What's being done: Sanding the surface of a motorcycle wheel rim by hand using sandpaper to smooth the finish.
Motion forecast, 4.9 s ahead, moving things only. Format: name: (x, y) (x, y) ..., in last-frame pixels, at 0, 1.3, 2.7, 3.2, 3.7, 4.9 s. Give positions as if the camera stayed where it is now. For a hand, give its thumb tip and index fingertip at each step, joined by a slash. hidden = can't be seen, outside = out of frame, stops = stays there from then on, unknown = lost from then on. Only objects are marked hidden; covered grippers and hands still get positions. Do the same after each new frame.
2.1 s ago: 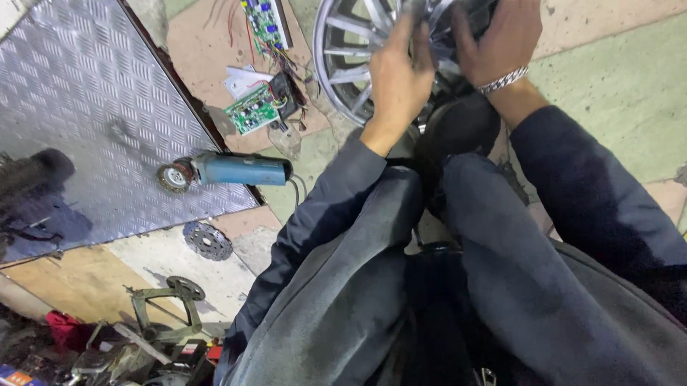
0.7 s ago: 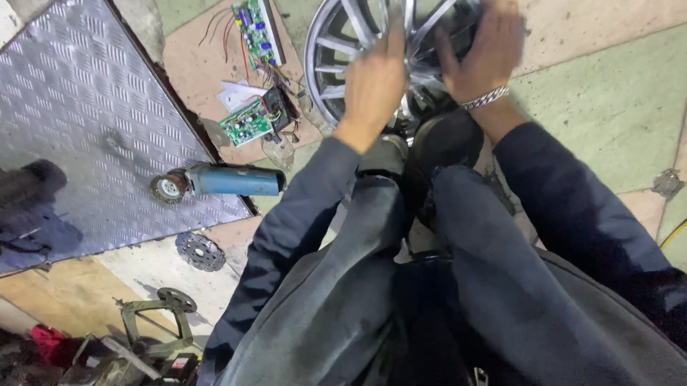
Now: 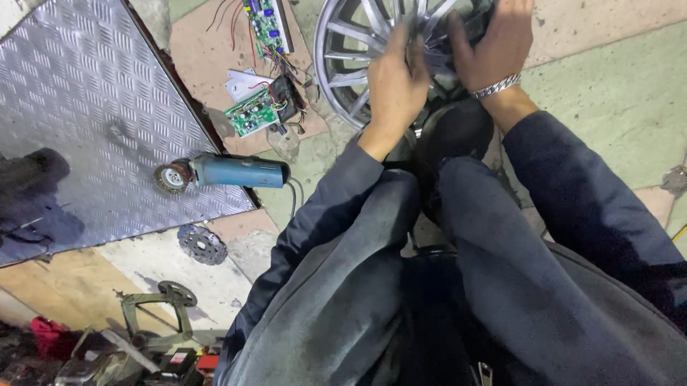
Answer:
folded gray sandpaper: (412, 26) (382, 71) (354, 93) (315, 83) (313, 87) (356, 70)
left hand: (414, 50)/(411, 19) (379, 94)/(372, 71) (361, 95)/(348, 78) (334, 80)/(318, 79) (329, 87)/(317, 87) (361, 91)/(366, 69)

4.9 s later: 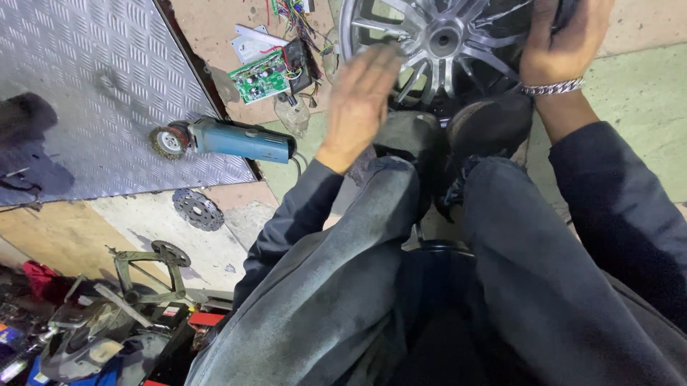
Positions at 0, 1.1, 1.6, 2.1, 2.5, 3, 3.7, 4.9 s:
silver spoked wheel rim: hidden (450, 36) (451, 40) (448, 38) (454, 34) outside outside outside
folded gray sandpaper: (384, 51) (376, 51) outside outside (348, 20) (392, 68) (373, 95) (354, 93)
left hand: (386, 77)/(395, 52) (374, 82)/(389, 53) (370, 32)/outside (353, 24)/outside (366, 40)/(366, 16) (396, 82)/(394, 62) (388, 91)/(386, 76) (370, 93)/(361, 75)

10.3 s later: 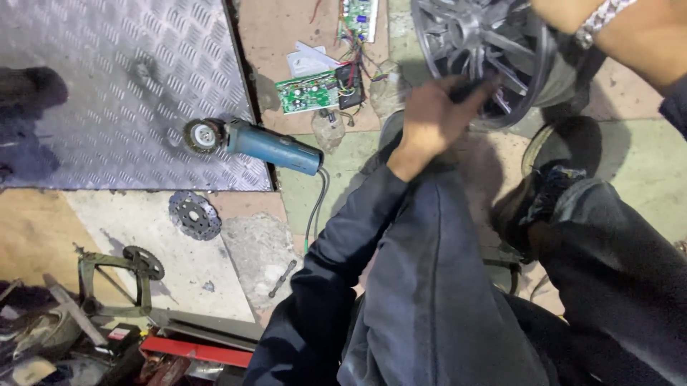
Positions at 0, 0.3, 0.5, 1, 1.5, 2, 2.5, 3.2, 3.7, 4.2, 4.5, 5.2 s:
silver spoked wheel rim: hidden (485, 44) (458, 33) (449, 41) (450, 45) (469, 51) (480, 48) (474, 46) (473, 49) (478, 45) (480, 44) (481, 39)
folded gray sandpaper: (466, 90) (462, 88) (462, 107) (462, 120) (457, 113) (453, 105) (466, 115) (479, 128) (482, 125) (479, 114) (471, 101) (479, 102)
left hand: (493, 90)/(477, 96) (488, 85)/(482, 91) (484, 112)/(463, 114) (474, 127)/(463, 133) (465, 147)/(454, 130) (465, 107)/(458, 111) (467, 112)/(463, 120) (476, 132)/(473, 131) (479, 132)/(474, 133) (481, 118)/(472, 123) (474, 106)/(467, 104) (483, 107)/(475, 111)

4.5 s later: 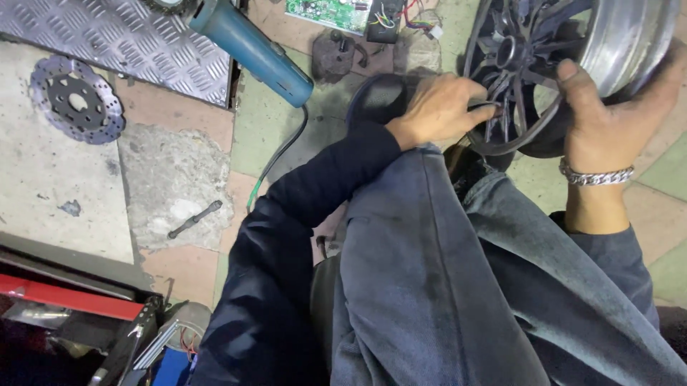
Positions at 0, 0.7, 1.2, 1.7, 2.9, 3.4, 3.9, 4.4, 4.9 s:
folded gray sandpaper: (485, 105) (485, 109) (488, 100) (487, 78) (480, 117) (486, 92) (487, 97) (487, 112) (488, 92)
left hand: (488, 110)/(477, 106) (489, 115)/(476, 115) (491, 109)/(476, 107) (490, 81)/(484, 65) (489, 122)/(475, 127) (496, 95)/(485, 83) (493, 103)/(491, 105) (488, 120)/(475, 126) (491, 96)/(493, 94)

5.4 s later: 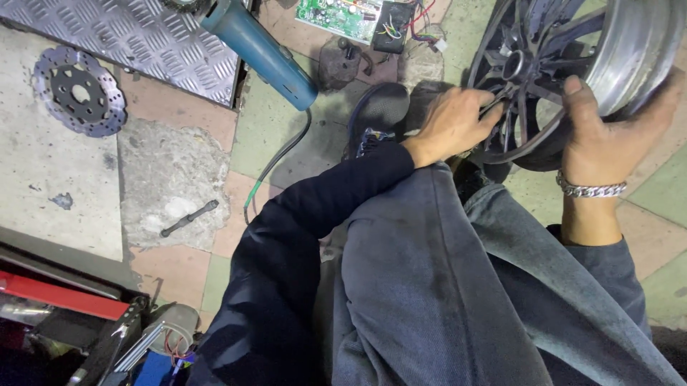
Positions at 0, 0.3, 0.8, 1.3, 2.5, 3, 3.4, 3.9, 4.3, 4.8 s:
folded gray sandpaper: (491, 105) (491, 97) (490, 100) (492, 119) (479, 113) (477, 116) (482, 119) (489, 109) stops
left hand: (496, 108)/(491, 107) (494, 104)/(490, 105) (496, 105)/(491, 105) (494, 124)/(483, 129) (489, 126)/(479, 103) (487, 121)/(484, 120) (490, 127)/(479, 125) (494, 117)/(487, 111) (492, 110)/(483, 109) (494, 109)/(487, 105)
right hand: (574, 83)/(653, 51) (572, 83)/(655, 50) (573, 81)/(654, 51) (580, 84)/(667, 47) (575, 87)/(671, 50) (573, 86)/(670, 53) (572, 90)/(667, 61) (570, 91)/(663, 62) (570, 91)/(671, 65) (569, 89)/(664, 56)

